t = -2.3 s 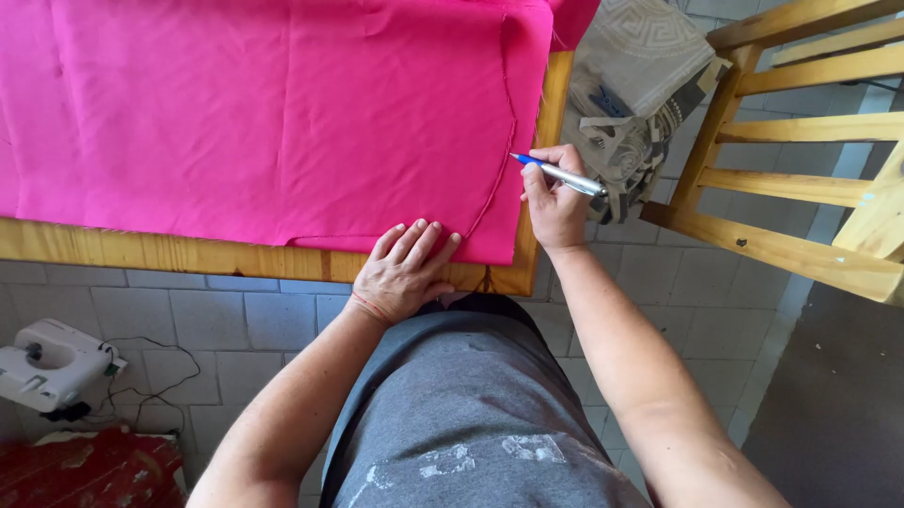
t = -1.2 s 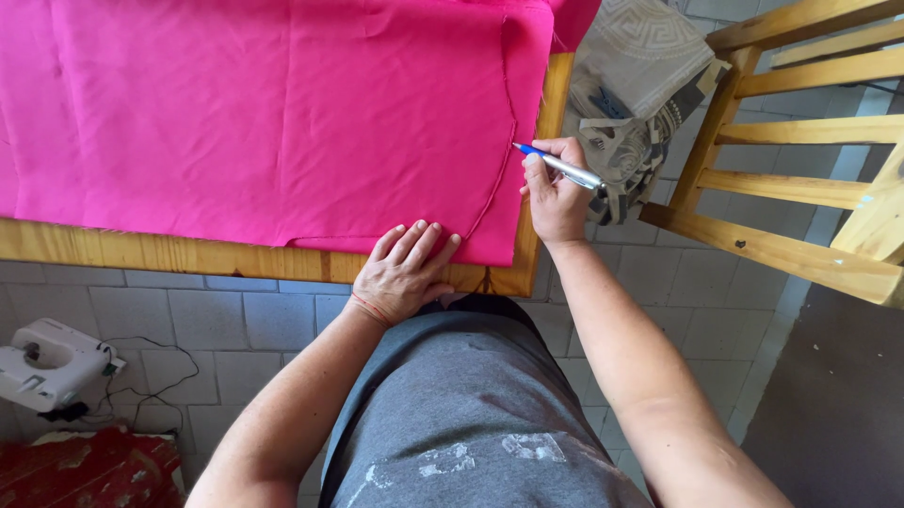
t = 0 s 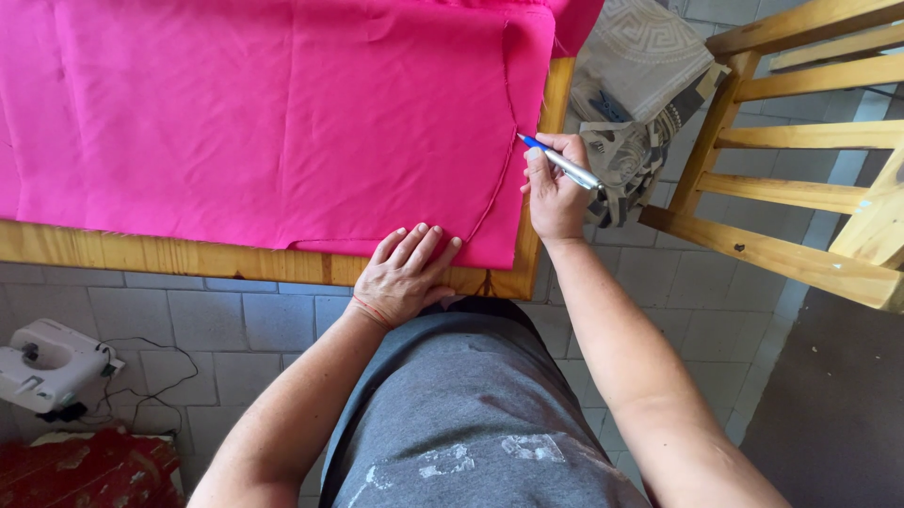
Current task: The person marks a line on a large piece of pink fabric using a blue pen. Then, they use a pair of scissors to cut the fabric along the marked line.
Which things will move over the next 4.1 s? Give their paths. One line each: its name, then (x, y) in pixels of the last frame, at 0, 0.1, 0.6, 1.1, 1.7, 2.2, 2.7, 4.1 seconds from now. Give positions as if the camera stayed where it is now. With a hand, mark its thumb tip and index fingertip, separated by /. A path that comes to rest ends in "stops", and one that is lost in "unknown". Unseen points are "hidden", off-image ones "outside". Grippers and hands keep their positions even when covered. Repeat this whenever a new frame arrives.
blue and silver pen: (559, 161) (560, 162) (559, 162) (560, 163) (511, 199) (511, 197) (593, 154) (562, 91)
left hand: (459, 293)/(458, 245) (459, 293)/(459, 245) (458, 293)/(459, 245) (460, 294)/(459, 245) (459, 296)/(459, 243) (467, 204)/(472, 188) (493, 170)/(506, 147) (524, 180)/(511, 142)
right hand: (538, 148)/(541, 141) (538, 148)/(541, 141) (537, 148)/(541, 140) (537, 147)/(541, 139) (496, 188)/(490, 178) (499, 189)/(493, 179) (567, 141)/(537, 133) (534, 117)/(526, 108)

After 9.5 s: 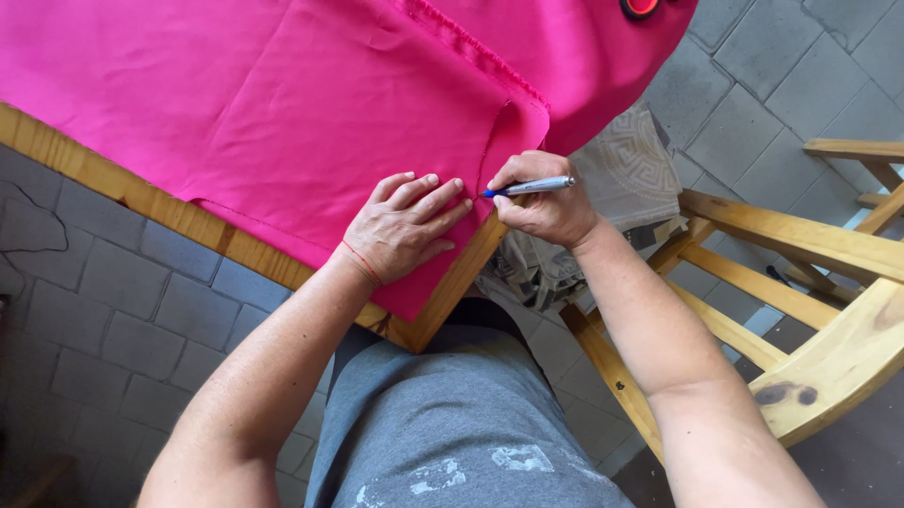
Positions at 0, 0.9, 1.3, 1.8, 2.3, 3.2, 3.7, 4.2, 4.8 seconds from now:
blue and silver pen: (527, 188) (537, 172) (531, 175) (533, 169) (537, 159) (541, 149) (544, 143) (555, 131) (560, 123)
right hand: (493, 201)/(488, 187) (501, 180)/(497, 167) (492, 185)/(490, 173) (496, 176)/(494, 161) (501, 162)/(498, 149) (506, 150)/(505, 137) (509, 145)/(508, 133) (521, 125)/(521, 114) (525, 113)/(527, 102)

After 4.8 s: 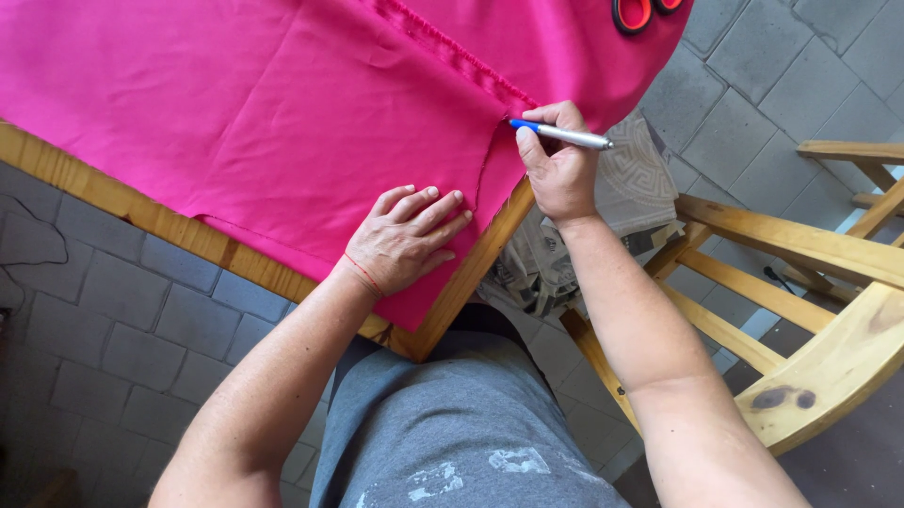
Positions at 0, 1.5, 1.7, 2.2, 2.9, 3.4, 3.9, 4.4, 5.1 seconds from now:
blue and silver pen: (559, 134) (473, 163) (476, 163) (480, 170) (492, 192) (492, 198) outside outside outside
left hand: (460, 255)/(469, 218) (453, 263)/(449, 216) (431, 254)/(437, 222) (184, 38)/outside outside outside outside stops
right hand: (524, 125)/(526, 115) (448, 167)/(454, 136) (445, 169)/(455, 133) (452, 175)/(460, 134) (477, 191)/(480, 157) (481, 196)/(486, 163) outside outside outside

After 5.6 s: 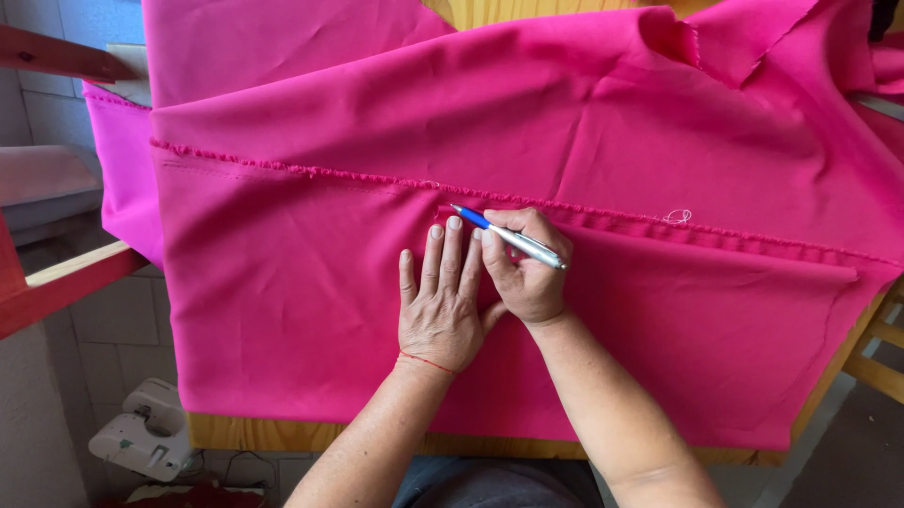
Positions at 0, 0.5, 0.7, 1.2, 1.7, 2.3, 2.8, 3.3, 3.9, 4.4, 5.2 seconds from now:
blue and silver pen: (508, 237) (511, 236) (521, 238) (528, 238) (553, 246) (551, 252) (546, 248) (580, 255) (588, 257) (604, 261) (632, 267)
right hand: (487, 226)/(487, 213) (493, 226)/(492, 215) (500, 227)/(501, 217) (507, 226)/(507, 216) (533, 233)/(531, 225) (536, 239)/(533, 229) (529, 237)/(529, 225) (562, 243)/(563, 234) (571, 245)/(571, 235) (586, 250)/(587, 241) (617, 256)/(617, 248)

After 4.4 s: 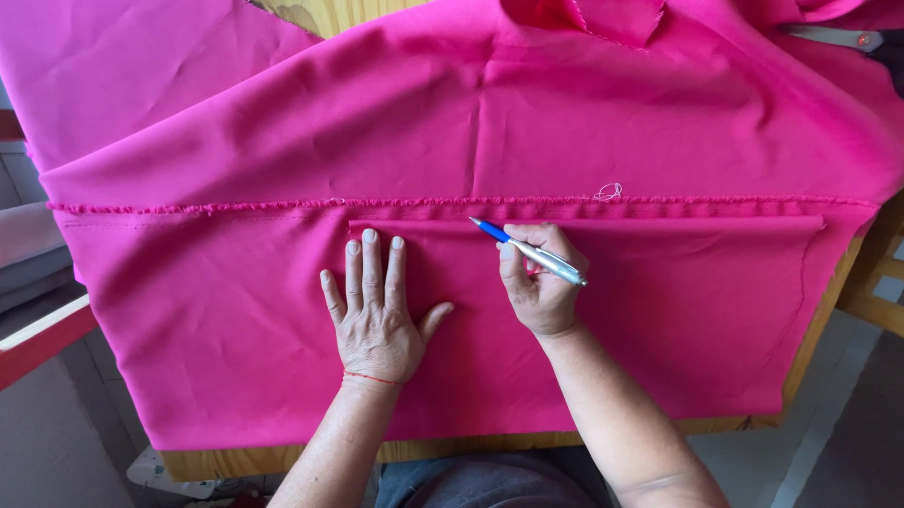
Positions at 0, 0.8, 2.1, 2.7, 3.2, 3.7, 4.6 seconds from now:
blue and silver pen: (528, 250) (562, 251) (620, 253) (635, 254) (663, 254) (684, 257) (726, 258)
right hand: (508, 241)/(509, 231) (545, 242)/(546, 232) (601, 240)/(601, 230) (615, 242)/(618, 233) (647, 241)/(648, 231) (672, 247)/(673, 239) (712, 247)/(711, 241)

